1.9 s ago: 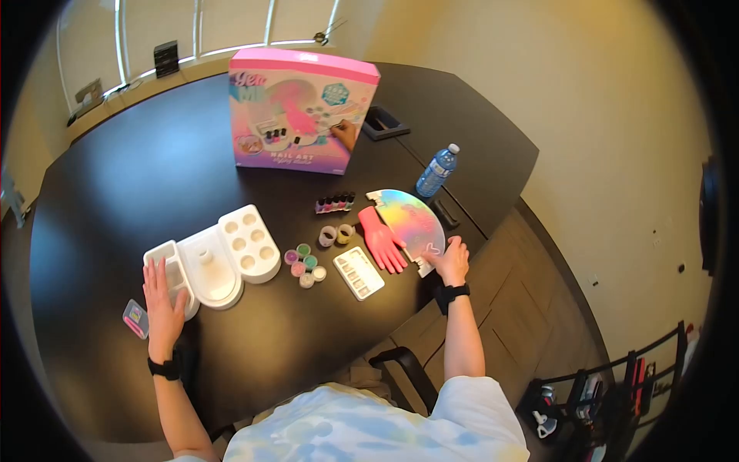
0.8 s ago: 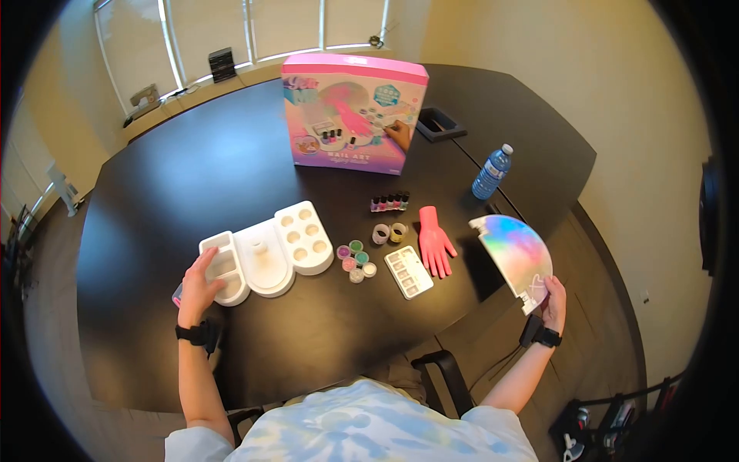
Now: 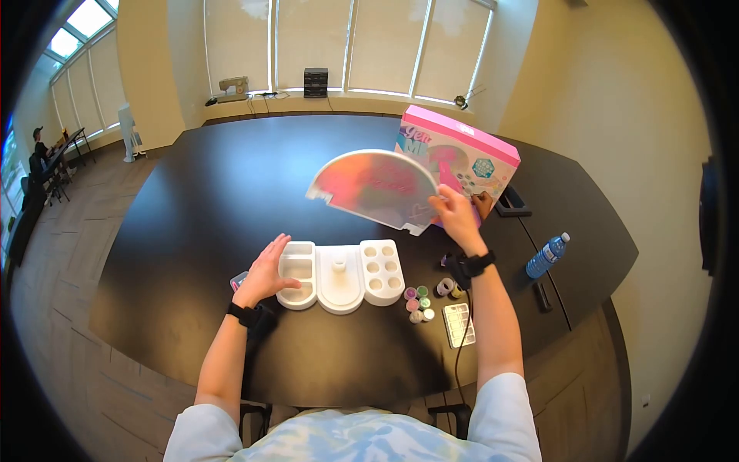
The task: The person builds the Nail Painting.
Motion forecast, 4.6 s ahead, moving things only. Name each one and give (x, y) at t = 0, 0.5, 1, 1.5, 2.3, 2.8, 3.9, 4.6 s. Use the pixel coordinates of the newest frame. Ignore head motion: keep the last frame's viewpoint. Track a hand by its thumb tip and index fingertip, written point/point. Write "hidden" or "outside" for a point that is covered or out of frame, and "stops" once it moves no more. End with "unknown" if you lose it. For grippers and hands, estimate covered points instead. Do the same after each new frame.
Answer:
semicircular holographic panel: (375, 187) (339, 214) (337, 222) (337, 223) (330, 225) (331, 227) (338, 221) (338, 221)
left hand: (298, 284)/(289, 236) (304, 285)/(274, 221) (307, 285)/(276, 221) (307, 285)/(276, 222) (307, 285)/(280, 226) (308, 286)/(280, 228) (308, 286)/(282, 228) (300, 283)/(277, 237)
right hand: (429, 196)/(429, 195) (380, 202)/(386, 205) (378, 211)/(384, 210) (378, 212)/(383, 211) (350, 208)/(335, 197) (350, 208)/(337, 197) (498, 282)/(509, 275) (478, 299)/(497, 293)

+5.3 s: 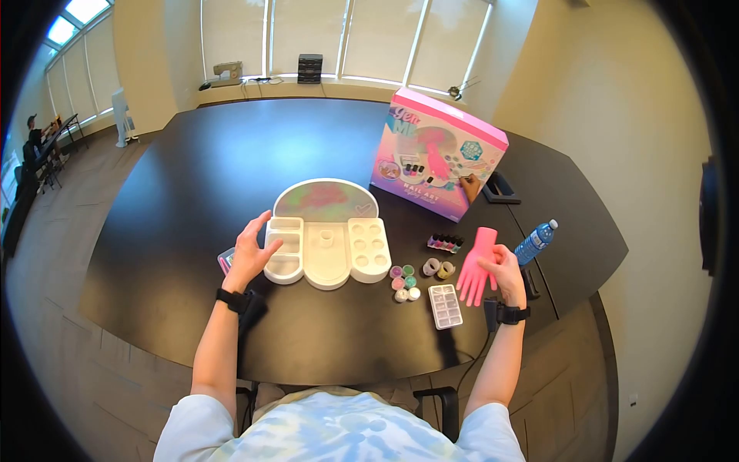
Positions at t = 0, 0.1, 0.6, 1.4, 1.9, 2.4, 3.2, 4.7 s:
pink practice hand: (477, 266) (453, 261) (332, 239) (326, 239) (325, 240) (324, 241) (348, 252) (348, 252)
left hand: (280, 239)/(268, 208) (281, 235)/(274, 213) (315, 229)/(316, 220) (322, 226)/(315, 220) (321, 230)/(317, 226) (320, 230)/(314, 223) (280, 245)/(269, 218) (288, 258)/(292, 227)
right hand: (477, 258)/(483, 247) (451, 256)/(456, 244) (334, 223)/(334, 222) (329, 224)/(334, 219) (327, 226)/(333, 221) (326, 226)/(332, 220) (403, 304)/(396, 268) (427, 290)/(414, 279)

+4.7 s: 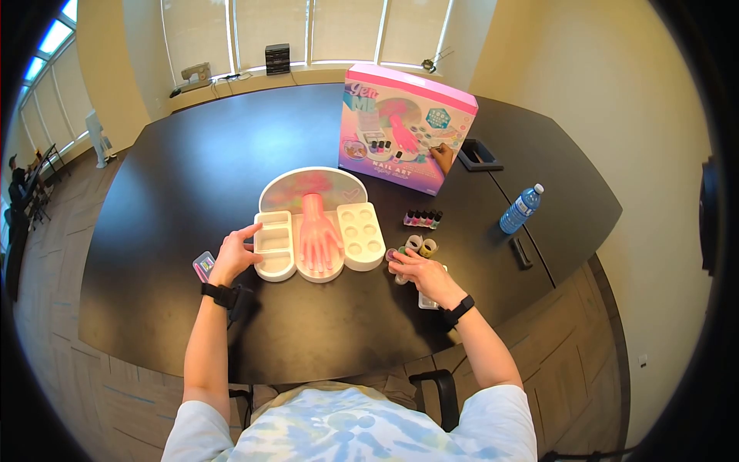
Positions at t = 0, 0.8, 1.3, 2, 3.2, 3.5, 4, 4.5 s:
clear compartment case of nail tips: (430, 295) (430, 295) (434, 285) (447, 263) (259, 211) (263, 213) stops
left hand: (258, 255)/(259, 223) (252, 247)/(246, 219) (205, 283)/(190, 246) (253, 270)/(242, 236) (268, 278)/(269, 267) stops
right hand: (407, 272)/(391, 261) (421, 261)/(415, 244) (431, 289)/(438, 255) (462, 246)/(458, 233) (270, 194)/(267, 189) (271, 200)/(267, 192) (281, 193)/(275, 194) (279, 195)/(273, 193)

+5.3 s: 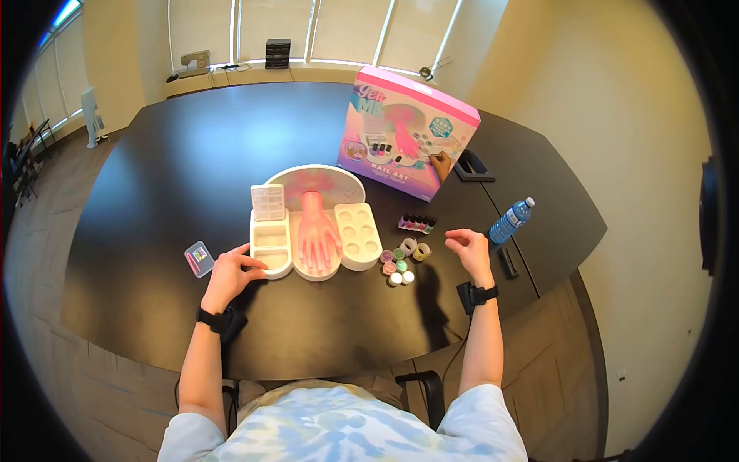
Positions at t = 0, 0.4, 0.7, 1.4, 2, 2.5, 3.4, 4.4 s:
yellow sticker roll: (421, 252) (421, 253) (424, 241) (313, 242) (308, 247) (309, 250) (309, 260) (272, 233)
left hand: (262, 273)/(262, 262) (262, 274)/(262, 262) (256, 242)/(254, 229) (316, 249)/(319, 223) (311, 255)/(314, 231) (312, 258)/(315, 233) (305, 266)/(309, 250) (269, 239)/(271, 222)
right hand: (450, 237)/(449, 232) (423, 257)/(426, 249) (426, 247)/(428, 243) (324, 249)/(325, 227) (320, 250)/(321, 218) (316, 254)/(318, 220) (319, 243)/(311, 241) (278, 232)/(277, 218)

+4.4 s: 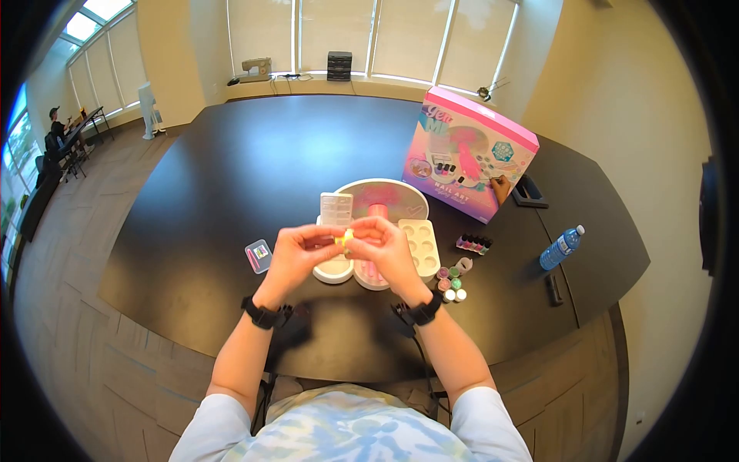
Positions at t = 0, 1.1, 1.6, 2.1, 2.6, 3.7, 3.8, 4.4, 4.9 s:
yellow sticker roll: (344, 239) (324, 244) stops
white patterned sticker roll: (463, 266) (463, 266) (463, 266) (463, 266) (463, 266) (381, 253) (375, 253) (377, 260) (370, 265)
left hand: (339, 244)/(342, 229) (322, 240)/(320, 231) (318, 242)/(320, 232) (316, 241)/(318, 230) (329, 257)/(330, 253) (375, 260)/(379, 239) (374, 259)/(377, 240) (376, 270)/(377, 246) (357, 255)/(360, 237)
right hand: (349, 238)/(348, 225) (330, 242)/(332, 233) (335, 237)/(335, 230) (359, 224)/(363, 214) (476, 257)/(479, 246) (389, 261)/(388, 256) (382, 262)/(384, 258) (384, 259)/(390, 244) (380, 265)/(381, 252)

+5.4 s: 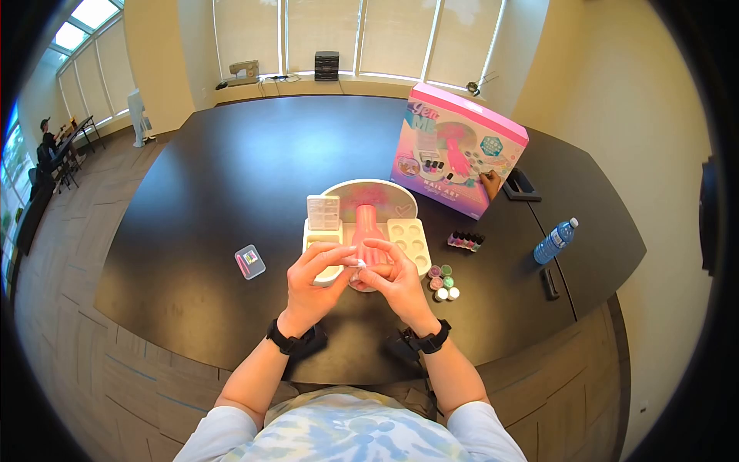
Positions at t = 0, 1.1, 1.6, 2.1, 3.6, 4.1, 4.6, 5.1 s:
white patterned sticker roll: (359, 267) (357, 264) (352, 266) (350, 261) (333, 245) stops
left hand: (351, 265)/(349, 242) (359, 270)/(358, 246) (354, 273)/(351, 252) (346, 276)/(347, 244) (330, 247)/(329, 239) (312, 236)/(312, 231) (310, 247)/(315, 239) (313, 248)/(316, 238)
right hand: (362, 267)/(364, 243) (362, 265)/(363, 241) (361, 269)/(358, 240) (358, 261)/(354, 241) (344, 233)/(340, 231) (341, 240)/(337, 239) (339, 243)/(337, 242) (365, 237)/(364, 230)

